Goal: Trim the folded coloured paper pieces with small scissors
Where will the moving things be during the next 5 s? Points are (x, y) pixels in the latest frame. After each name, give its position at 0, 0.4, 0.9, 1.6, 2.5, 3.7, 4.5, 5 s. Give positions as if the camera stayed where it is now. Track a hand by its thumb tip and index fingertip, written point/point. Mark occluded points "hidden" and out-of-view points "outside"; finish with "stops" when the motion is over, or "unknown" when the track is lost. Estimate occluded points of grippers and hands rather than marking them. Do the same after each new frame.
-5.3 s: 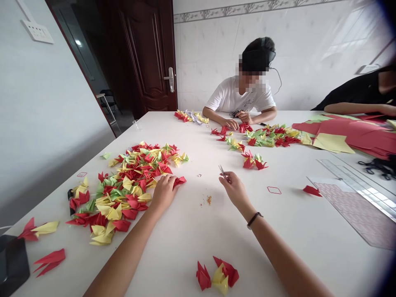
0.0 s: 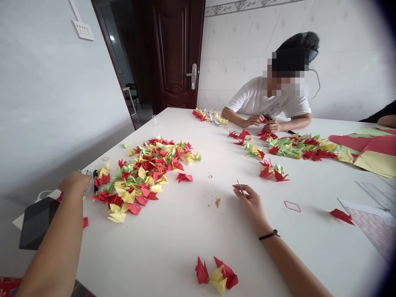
red folded paper crane: (184, 177) (184, 177) (184, 179) (185, 181) (179, 191) (205, 189) stops
small scissors: (241, 190) (239, 189) (241, 182) (239, 184) (236, 185) (222, 196) stops
round black-framed eyeglasses: (85, 175) (89, 185) (87, 180) stops
left hand: (93, 176)/(81, 174) (93, 170)/(85, 173) (192, 179)/(190, 181) (187, 183)/(187, 181) (173, 191)/(181, 191) (204, 187)/(204, 181) stops
right hand: (234, 189)/(233, 189) (234, 190)/(232, 190) (237, 181)/(235, 187) (234, 184)/(233, 190) (233, 185)/(233, 190) (219, 196)/(219, 198) stops

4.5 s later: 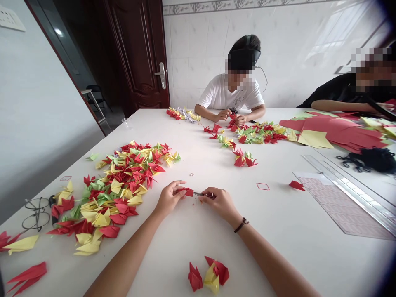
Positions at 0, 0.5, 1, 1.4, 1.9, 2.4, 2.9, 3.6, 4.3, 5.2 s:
red folded paper crane: (187, 191) (188, 191) (189, 192) (189, 192) (183, 194) (181, 192) (189, 194) (194, 192) (192, 194) (194, 200)
left hand: (187, 190)/(186, 182) (187, 189)/(186, 183) (187, 189)/(187, 184) (188, 190)/(187, 184) (193, 199)/(191, 184) (191, 194)/(186, 179) (194, 197)/(188, 179) (192, 199)/(193, 186) (194, 199)/(193, 189) (194, 200)/(193, 202)

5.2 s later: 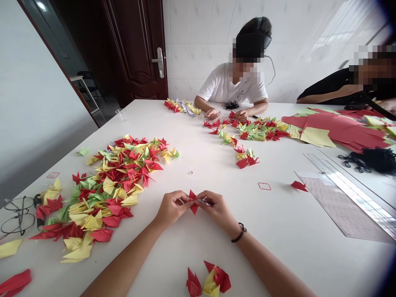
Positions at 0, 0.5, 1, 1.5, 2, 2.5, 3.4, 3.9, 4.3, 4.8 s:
right hand: (197, 201)/(196, 204) (196, 203)/(195, 202) (198, 199)/(198, 203) (198, 200)/(199, 204) (197, 198)/(199, 203) (202, 198)/(203, 198) (200, 201)/(204, 202) stops

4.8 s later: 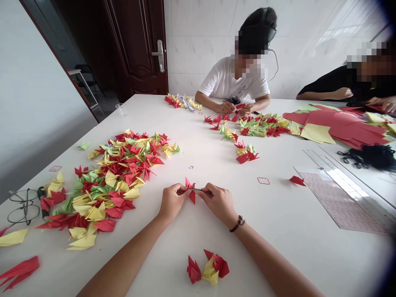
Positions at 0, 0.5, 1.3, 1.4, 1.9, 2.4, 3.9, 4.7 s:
red folded paper crane: (191, 191) (191, 189) (196, 194) (198, 195) (189, 186) (184, 181) (181, 186) (196, 187)
left hand: (191, 191)/(191, 194) (191, 189)/(190, 189) (195, 195)/(196, 192) (197, 197)/(197, 191) (194, 192)/(193, 189) (185, 182)/(180, 187) (192, 190)/(186, 189) (197, 197)/(192, 186)
right hand: (198, 190)/(204, 196) (201, 189)/(206, 183) (201, 197)/(197, 195) (201, 196)/(199, 195) (201, 189)/(199, 185) (196, 192)/(199, 196) (195, 193)/(198, 199) (198, 190)/(200, 192)

